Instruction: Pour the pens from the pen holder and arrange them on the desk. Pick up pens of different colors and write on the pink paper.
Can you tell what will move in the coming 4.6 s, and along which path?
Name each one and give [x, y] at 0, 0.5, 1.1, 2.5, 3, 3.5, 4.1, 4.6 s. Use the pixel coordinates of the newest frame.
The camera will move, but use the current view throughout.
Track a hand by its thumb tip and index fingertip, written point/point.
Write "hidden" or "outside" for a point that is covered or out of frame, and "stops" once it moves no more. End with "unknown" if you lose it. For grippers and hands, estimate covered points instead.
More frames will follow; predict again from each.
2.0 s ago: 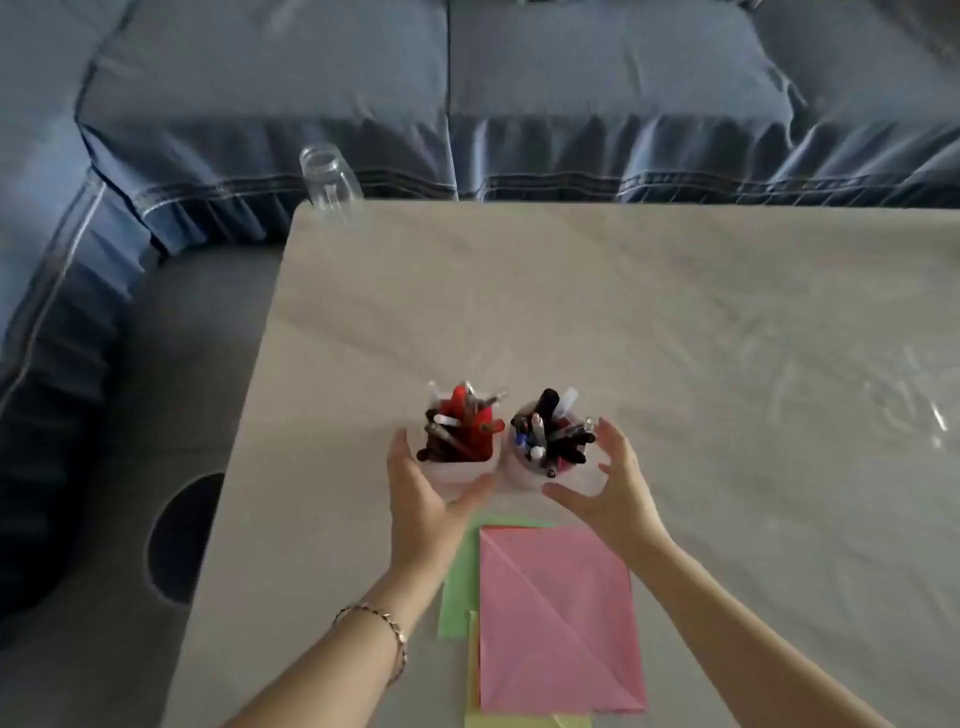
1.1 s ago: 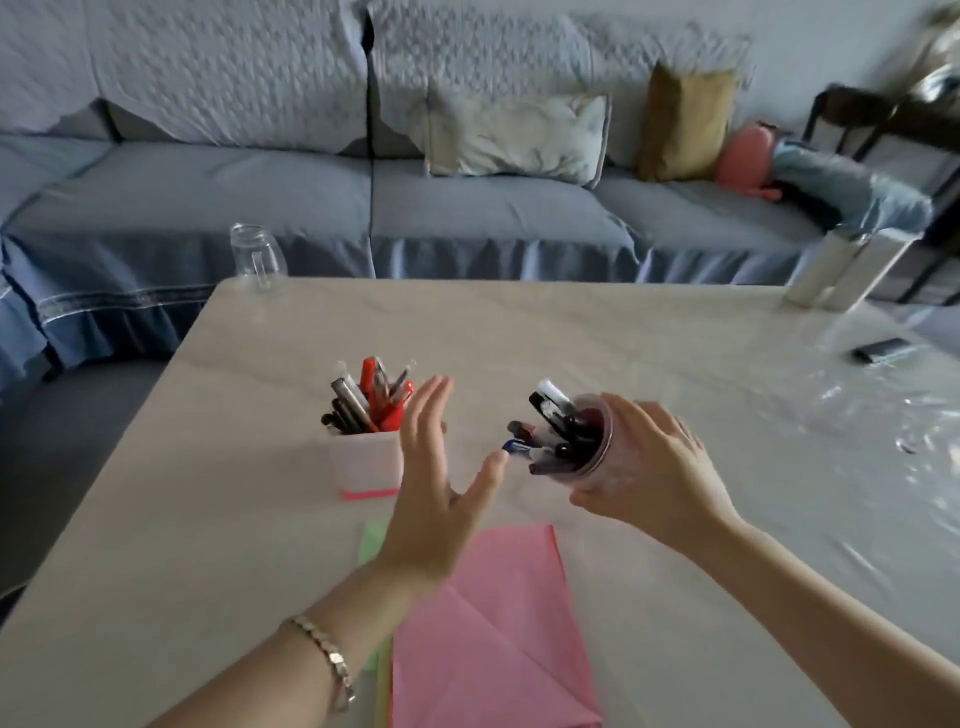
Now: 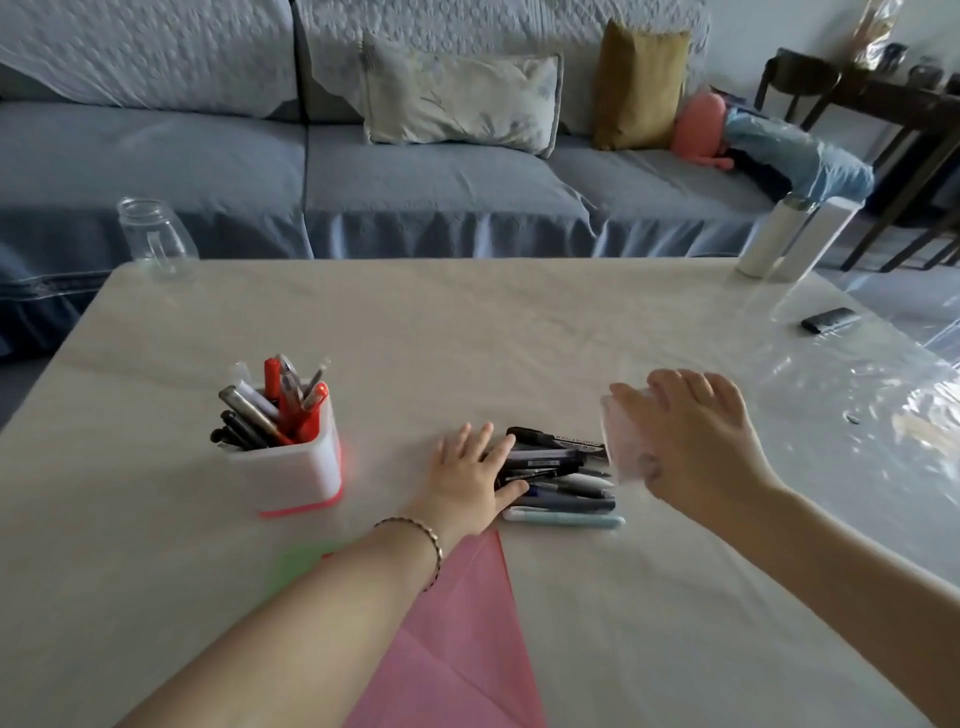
round pink pen holder: [630, 438] [439, 419] [391, 435] stops
square white and red pen holder: [291, 462] [291, 462] [240, 478] [715, 449] [565, 483] [286, 512] [296, 456] [296, 456]
bunch of red, white and black pens: [271, 407] [271, 407] [216, 414] [567, 472] [544, 474] [519, 475] stops
light blue pen: [564, 518] [564, 518] [564, 518] [564, 518] [564, 518] [564, 518] [540, 536] [471, 531]
left hand: [522, 479]/[508, 428] [291, 445]/[175, 370] [270, 474]/[221, 405] [560, 509]/[546, 455] [566, 475]/[537, 416] [343, 559]/[286, 468] [302, 501]/[240, 440] [458, 568]/[465, 537]
right hand: [677, 499]/[632, 410] [405, 466]/[454, 370] [362, 493]/[399, 392] [745, 506]/[689, 407] [559, 549]/[579, 405] [553, 544]/[541, 514] [555, 567]/[548, 545] [494, 506]/[505, 485]

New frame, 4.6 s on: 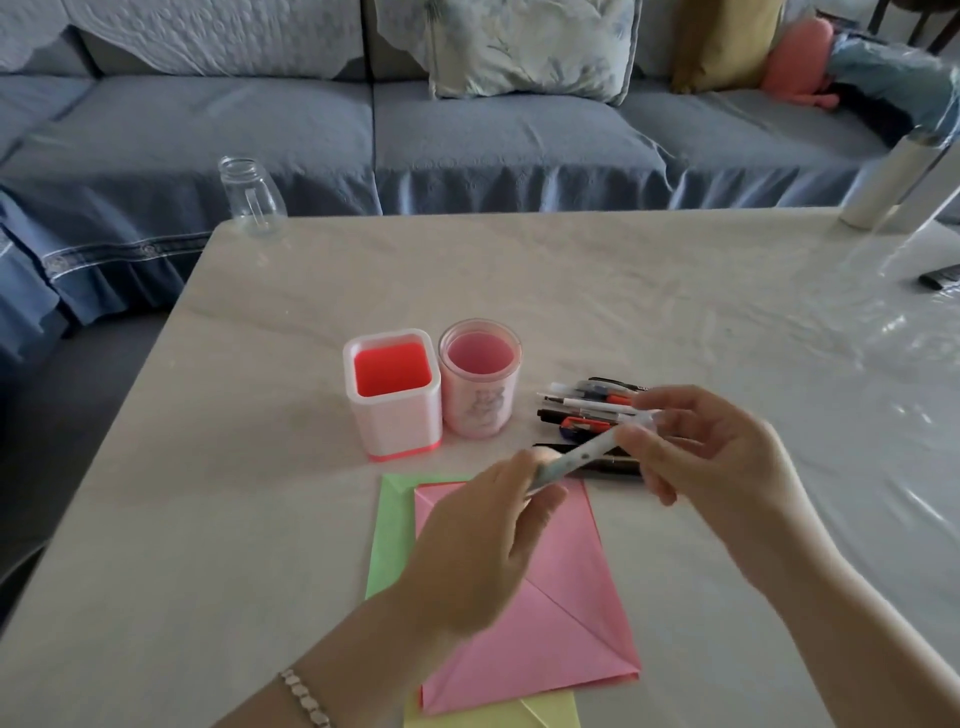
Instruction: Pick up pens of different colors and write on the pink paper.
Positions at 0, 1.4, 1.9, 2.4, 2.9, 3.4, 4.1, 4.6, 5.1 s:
light blue pen: [588, 452] [581, 495] [501, 469] [487, 479] [485, 481] [506, 476] [491, 505] [552, 502] [545, 528]
left hand: [567, 490]/[566, 467] [457, 606]/[458, 550] [461, 618]/[459, 559] [456, 603]/[447, 558] [457, 601]/[449, 556] [455, 603]/[446, 558] [457, 594]/[467, 570] [457, 594]/[468, 569] [336, 512]/[328, 498]
right hand: [606, 432]/[614, 415] [551, 460]/[520, 463] [441, 445]/[466, 485] [449, 466]/[464, 502] [449, 468]/[464, 502] [456, 454]/[470, 486] [462, 509]/[459, 517] [519, 507]/[514, 518] [504, 523]/[504, 530]

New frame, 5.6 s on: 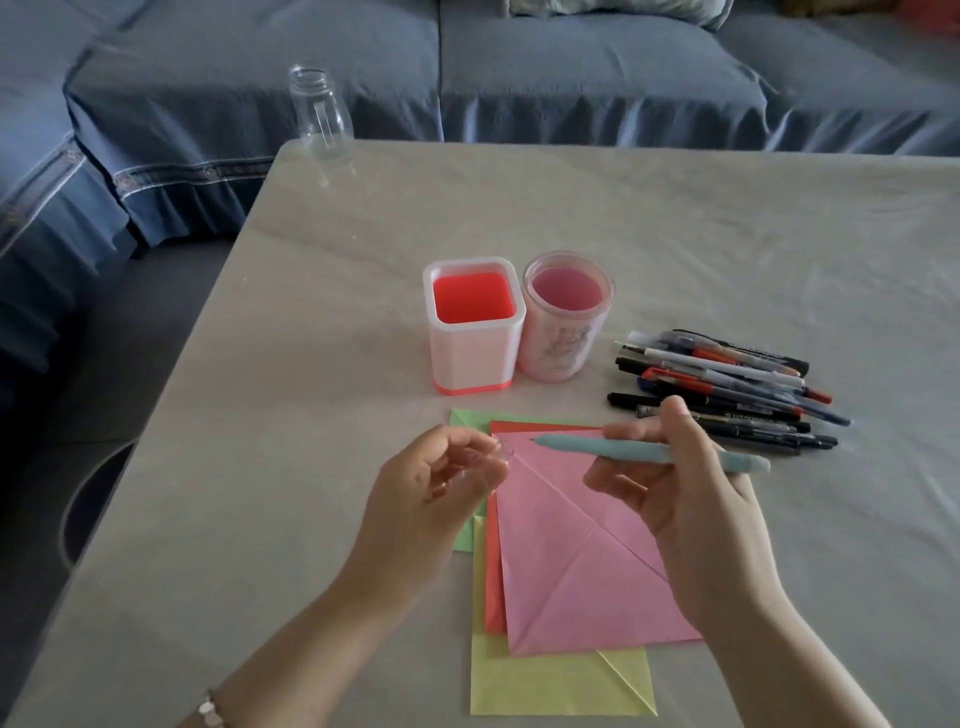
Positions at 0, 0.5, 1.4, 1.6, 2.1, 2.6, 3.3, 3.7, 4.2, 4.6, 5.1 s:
light blue pen: [650, 452] [617, 472] [4, 459] outside hidden hidden hidden hidden hidden hidden hidden
clear pen cap: [497, 452] [499, 487] outside outside hidden hidden hidden hidden hidden hidden hidden
black twin-tip marker: hidden hidden hidden hidden hidden [708, 427] [693, 464] [631, 406] [704, 428] [732, 433] [717, 462]
black marker cap: hidden hidden hidden hidden hidden hidden hidden hidden [615, 468] [505, 450] hidden
left hand: [525, 457]/[504, 451] [570, 491]/[567, 475] outside outside [364, 438]/[383, 435] [538, 467]/[553, 464] [678, 463]/[655, 430] [570, 429]/[562, 428] [650, 466]/[655, 494] [534, 436]/[514, 457] [481, 458]/[484, 423]
right hand: [667, 403]/[610, 448] [617, 426]/[610, 472] [232, 471]/[227, 458] [258, 473]/[239, 471] [485, 460]/[472, 458] [701, 427]/[688, 398] [628, 477]/[617, 409] [645, 429]/[651, 429] [624, 386]/[654, 463] [676, 384]/[677, 442] [657, 408]/[626, 446]

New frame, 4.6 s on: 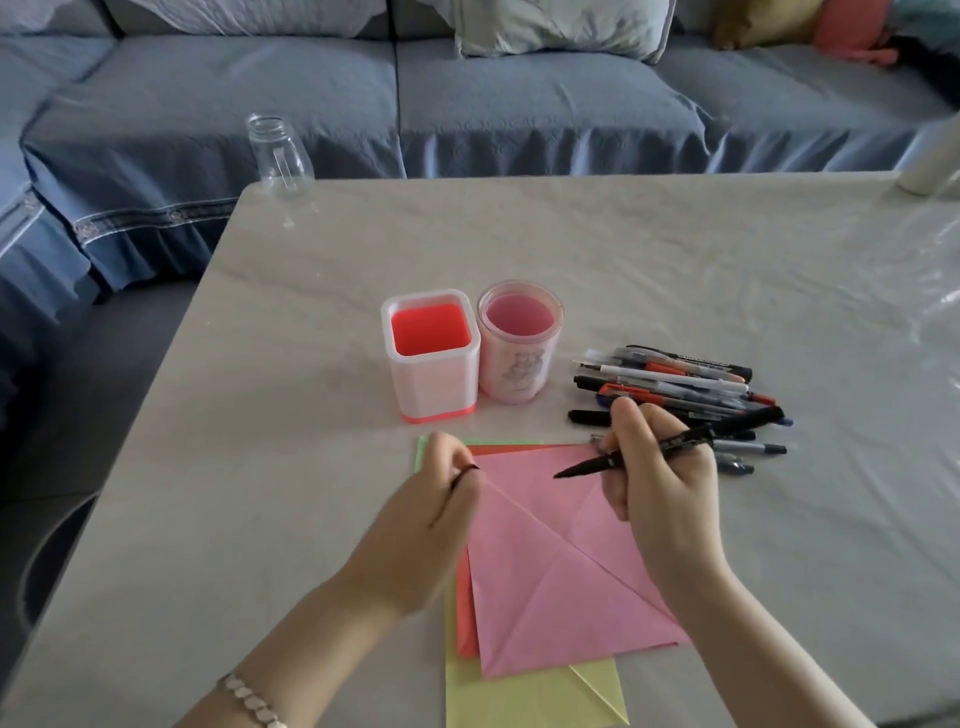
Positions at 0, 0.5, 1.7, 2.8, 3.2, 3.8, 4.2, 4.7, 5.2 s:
black twin-tip marker: [670, 443] [661, 470] [534, 439] [535, 440] [537, 440] [536, 440] [570, 442] [663, 472] [690, 488]
black marker cap: [463, 474] hidden [381, 468] [381, 468] [381, 468] [381, 468] [381, 468] [390, 461] [489, 481]
left hand: [490, 459]/[473, 480] [446, 484]/[449, 448] [500, 576]/[495, 532] [500, 572]/[496, 532] [501, 570]/[496, 530] [501, 572]/[495, 531] [499, 575]/[493, 534] [400, 472]/[389, 452] [516, 481]/[506, 476]
right hand: [619, 400]/[621, 455] [605, 424]/[580, 462] [492, 422]/[506, 461] [497, 428]/[508, 464] [493, 427]/[507, 465] [498, 430]/[512, 466] [527, 415]/[532, 463] [604, 448]/[614, 484] [683, 450]/[620, 482]

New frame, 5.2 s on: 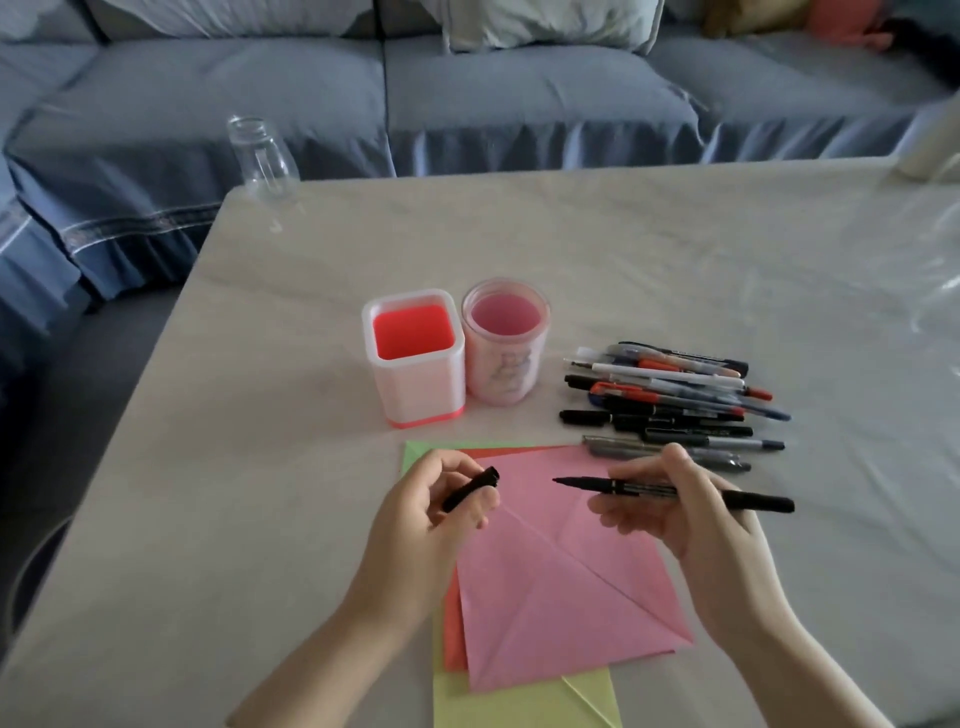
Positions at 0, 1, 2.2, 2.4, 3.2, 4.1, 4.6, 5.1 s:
black twin-tip marker: [675, 492] [661, 553] [361, 476] stops
black marker cap: [471, 488] [544, 579] [314, 497] stops
gray felt-tip pen: [660, 455] [660, 455] [593, 475] [565, 465] [627, 447] [590, 430] [552, 436] [551, 439]
gray pen cap: hidden hidden [531, 484] [529, 475] hidden [361, 509] stops
left hand: [500, 486]/[489, 482] [592, 574]/[568, 603] [529, 492]/[516, 433] [551, 476]/[552, 464] [511, 498]/[515, 469] [503, 574]/[505, 525] [501, 569]/[499, 535] [502, 567]/[500, 532]
right hand: [669, 452]/[604, 487] [624, 512]/[613, 588] [600, 472]/[591, 454] [571, 458]/[562, 443] [565, 417]/[592, 466] [512, 405]/[526, 442] [497, 425]/[507, 461] [495, 428]/[504, 463]

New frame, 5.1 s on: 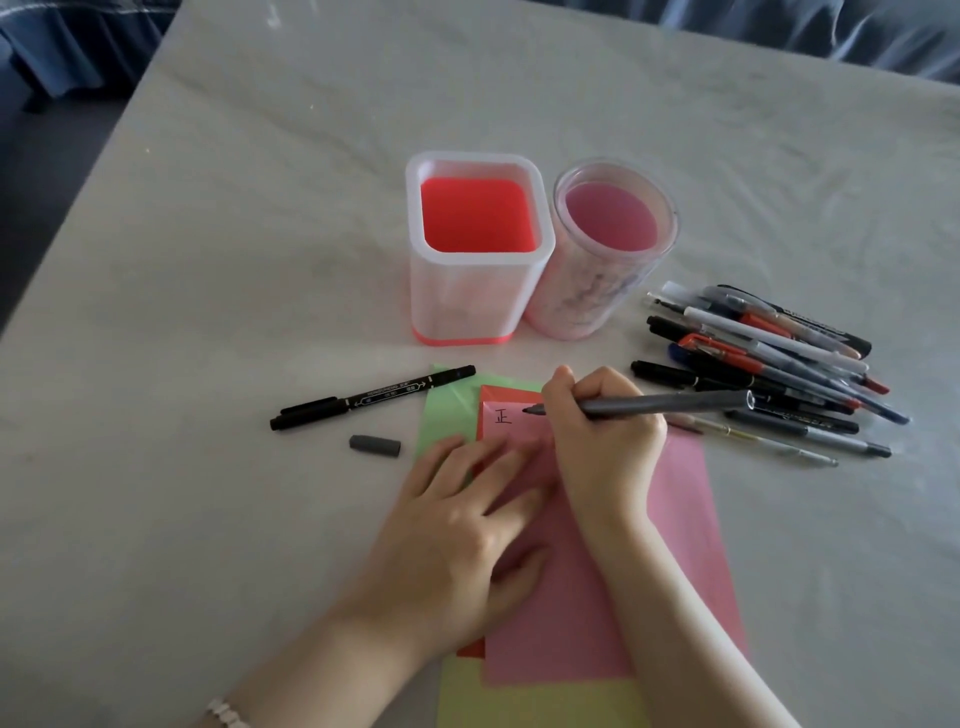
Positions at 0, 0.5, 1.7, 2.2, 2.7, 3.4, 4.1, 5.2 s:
gray felt-tip pen: [641, 404] [643, 405] [644, 405] [654, 404] [737, 453] [807, 522] [912, 555] [620, 443]
gray pen cap: [375, 446] [375, 446] [375, 446] [375, 446] [375, 446] [531, 461] [658, 542] [536, 478]
left hand: [540, 543]/[538, 496] [542, 547]/[537, 498] [541, 545]/[540, 495] [538, 544]/[539, 494] [456, 501]/[504, 431] [543, 463]/[556, 467] [678, 542]/[718, 551] [552, 470]/[553, 464]
right hand: [560, 372]/[564, 419] [565, 374]/[571, 420] [562, 381]/[574, 428] [579, 383]/[588, 428] [643, 402]/[650, 445] [697, 464]/[697, 509] [835, 459]/[781, 535] [685, 453]/[675, 416]

